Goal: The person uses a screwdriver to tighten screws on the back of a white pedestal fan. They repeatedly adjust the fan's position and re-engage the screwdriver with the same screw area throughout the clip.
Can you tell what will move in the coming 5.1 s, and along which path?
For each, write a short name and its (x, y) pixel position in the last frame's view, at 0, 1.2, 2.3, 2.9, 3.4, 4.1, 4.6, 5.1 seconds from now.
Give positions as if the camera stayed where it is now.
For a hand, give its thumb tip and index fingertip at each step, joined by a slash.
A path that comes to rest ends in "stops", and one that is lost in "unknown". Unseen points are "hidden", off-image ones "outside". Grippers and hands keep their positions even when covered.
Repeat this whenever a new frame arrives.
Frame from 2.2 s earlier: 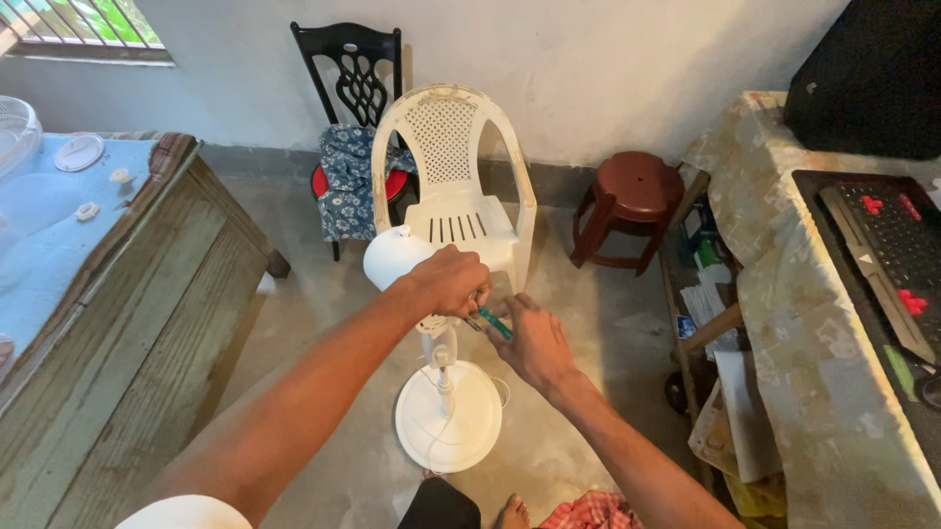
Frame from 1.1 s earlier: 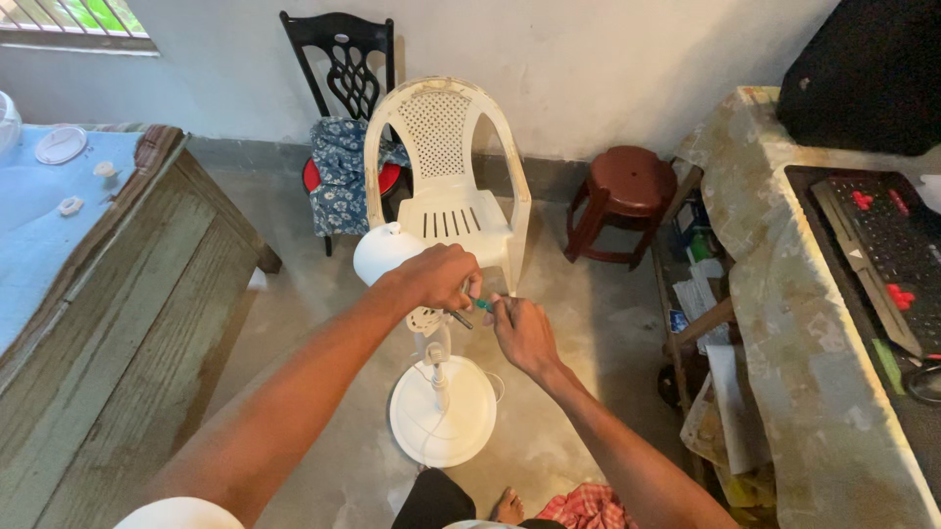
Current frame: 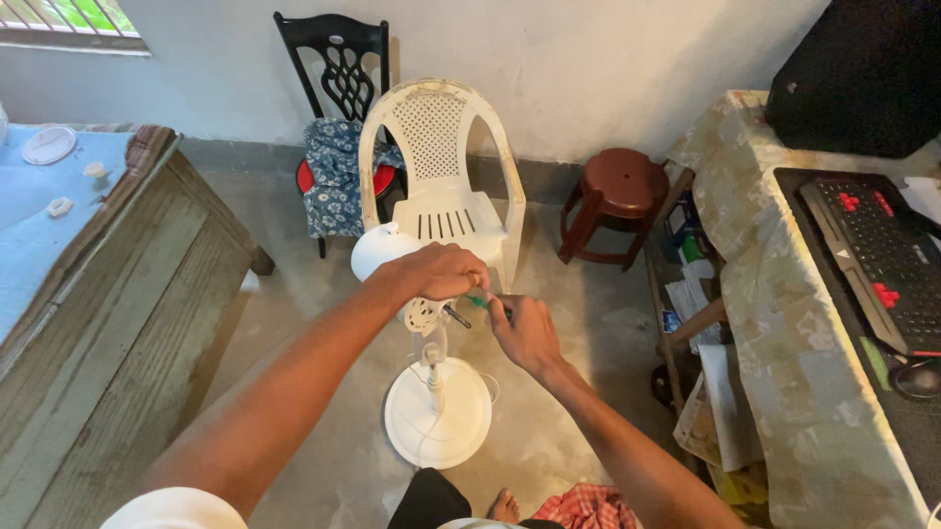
left hand: (472, 281)/(481, 291) (468, 310)/(475, 298) (478, 251)/(487, 261) (477, 246)/(486, 257) (477, 248)/(486, 257) (475, 247)/(485, 256) (481, 258)/(489, 260) (460, 313)/(473, 303)
right hand: (490, 300)/(491, 319) (490, 312)/(487, 313) (481, 311)/(480, 302) (480, 309)/(480, 308) (481, 305)/(482, 307) (478, 304)/(484, 317) (476, 304)/(482, 315) (478, 301)/(473, 318)

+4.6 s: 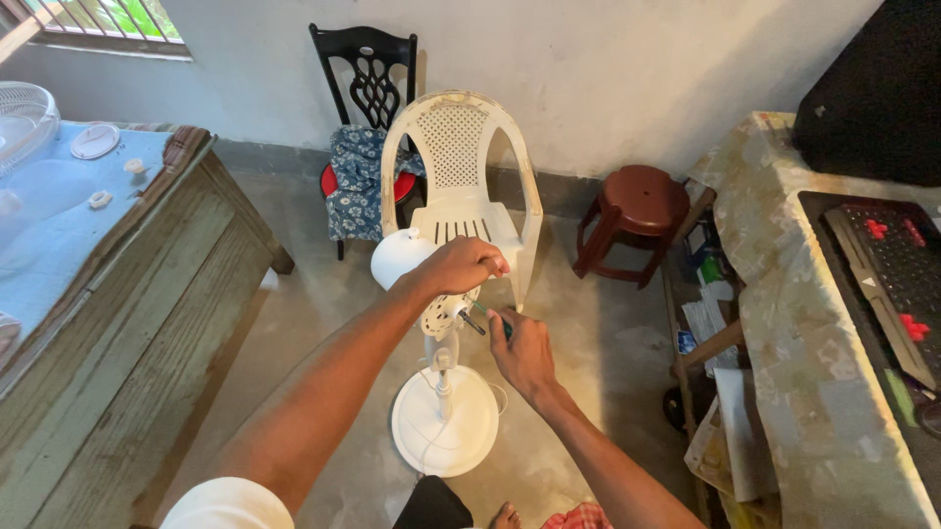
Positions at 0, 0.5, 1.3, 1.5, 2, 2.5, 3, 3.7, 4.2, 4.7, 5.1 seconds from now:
green-handled screwdriver: (494, 316) (491, 321) (514, 322) (511, 317) (492, 314) (493, 314) (488, 314) (486, 314) (743, 420) outside outside
white pedestal fan: (440, 342) (438, 343) (434, 348) (435, 343) (435, 341) (437, 343) (436, 343) (437, 347) (523, 420) stops
left hand: (497, 269)/(504, 271) (474, 323)/(487, 314) (489, 281)/(496, 285) (483, 260)/(498, 259) (493, 264)/(500, 251) (492, 264)/(500, 252) (494, 264)/(500, 253) (496, 272)/(503, 264) (546, 332)/(554, 321) (819, 443)/(819, 431) (804, 405)/(798, 401)
right hand: (490, 315)/(495, 326) (492, 312)/(487, 329) (515, 327)/(512, 317) (510, 323)/(509, 315) (494, 321)/(494, 318) (493, 320)/(493, 313) (492, 318)/(491, 323) (496, 314)/(495, 337) (736, 435)/(728, 433) outside (923, 480)/(934, 478)

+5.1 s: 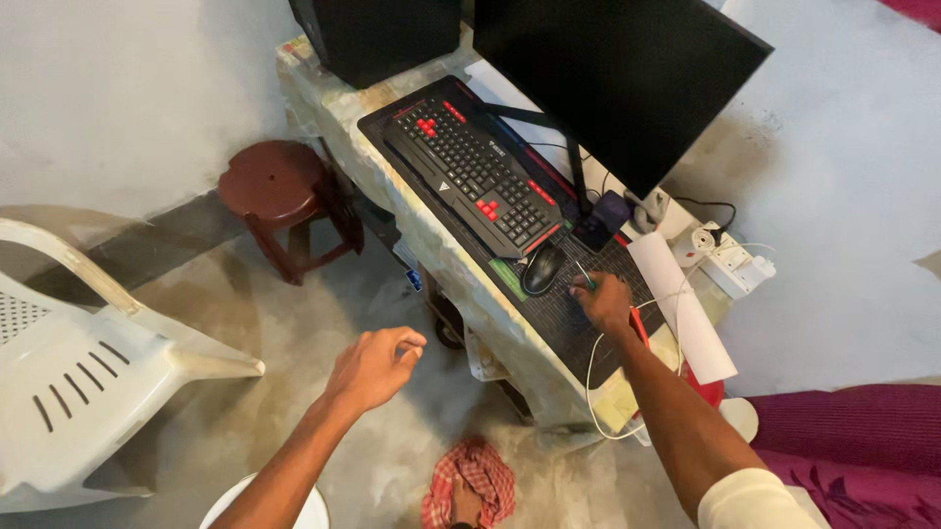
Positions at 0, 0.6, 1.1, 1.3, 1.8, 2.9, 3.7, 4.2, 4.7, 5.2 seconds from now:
green-handled screwdriver: (588, 279) (577, 260) (127, 426) outside outside outside outside outside outside outside
white pedestal fan: (265, 506) (265, 506) (265, 506) (265, 506) (265, 506) outside (74, 523) (79, 518) stops
small metal screw: hidden hidden (58, 445) outside outside hidden hidden hidden hidden hidden
left hand: (416, 353)/(420, 342) (363, 357)/(370, 341) outside outside outside outside outside outside outside outside
right hand: (573, 292)/(579, 283) (553, 257)/(549, 254) (68, 450)/(69, 414) outside outside outside outside outside outside outside

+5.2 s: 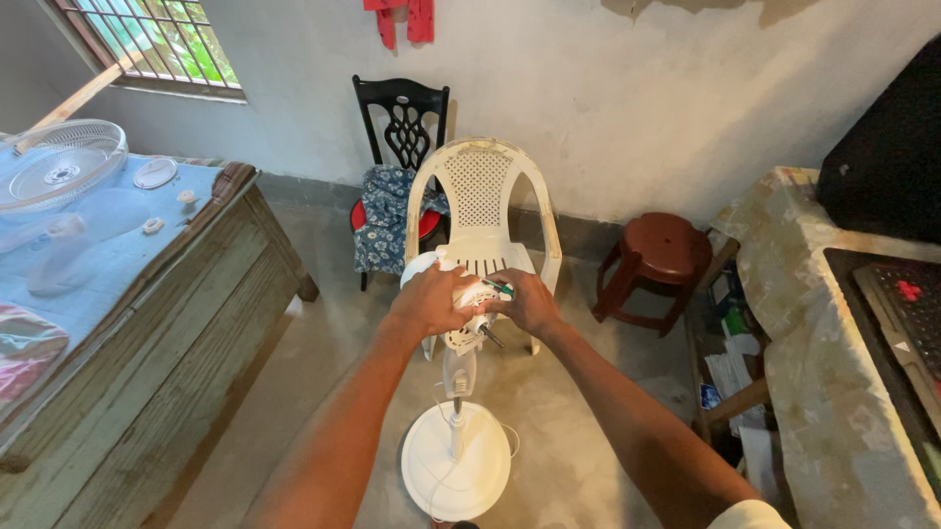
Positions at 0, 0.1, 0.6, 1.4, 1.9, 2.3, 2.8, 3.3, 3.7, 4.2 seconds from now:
green-handled screwdriver: (500, 288) (500, 287) (507, 324) (493, 319) (490, 324) (489, 323) (500, 323) (500, 318) (504, 323) (509, 324)
left hand: (480, 316)/(475, 279) (478, 317)/(476, 280) (471, 311)/(477, 276) (470, 311)/(475, 276) (471, 312)/(476, 276) (470, 311)/(475, 276) (473, 320)/(478, 266) (482, 322)/(491, 307) stops
right hand: (480, 312)/(490, 280) (478, 312)/(489, 280) (508, 336)/(496, 319) (508, 332)/(495, 314) (503, 330)/(494, 314) (500, 330)/(494, 315) (496, 330)/(494, 311) (502, 313)/(501, 310) (498, 331)/(509, 308) (514, 332)/(509, 321)

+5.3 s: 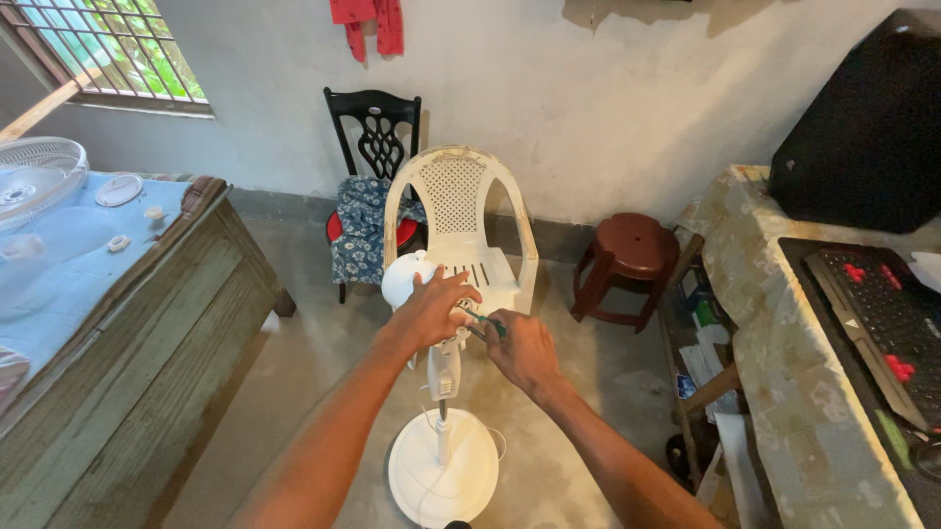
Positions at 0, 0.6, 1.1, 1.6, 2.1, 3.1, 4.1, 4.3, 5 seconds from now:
right hand: (489, 328)/(490, 325) (491, 330)/(493, 319) (488, 332)/(498, 312) (492, 322)/(496, 322) (495, 328)/(497, 320) (499, 333)/(496, 324) (496, 333)/(494, 322) (495, 332)/(494, 320) (493, 305)/(501, 321)

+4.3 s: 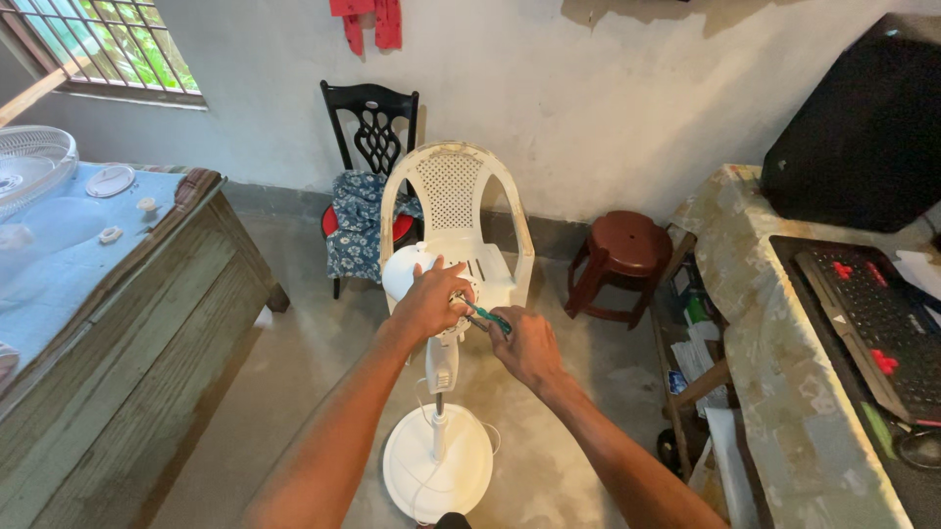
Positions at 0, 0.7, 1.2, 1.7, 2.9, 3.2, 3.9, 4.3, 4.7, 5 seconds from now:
green-handled screwdriver: (488, 316) (481, 308) (484, 312) (480, 313) outside outside (834, 459) (641, 327) (548, 323) (495, 317)
white pedestal fan: (441, 360) (439, 362) (441, 359) (441, 360) (510, 460) (510, 460) (510, 460) (510, 460) (435, 367) (436, 356)
left hand: (468, 316)/(470, 301) (470, 315)/(472, 301) (468, 315)/(474, 303) (467, 319)/(473, 304) (771, 447)/(767, 429) (751, 446)/(746, 435) (719, 409)/(710, 400) (584, 333)/(574, 330) (435, 343)/(448, 284) (437, 318)/(448, 260)
right hand: (492, 328)/(492, 316) (491, 301)/(498, 318) (491, 328)/(490, 317) (488, 325)/(488, 321) outside outside (797, 436)/(792, 433) (600, 326)/(593, 324) (509, 335)/(508, 328) (468, 330)/(470, 326)

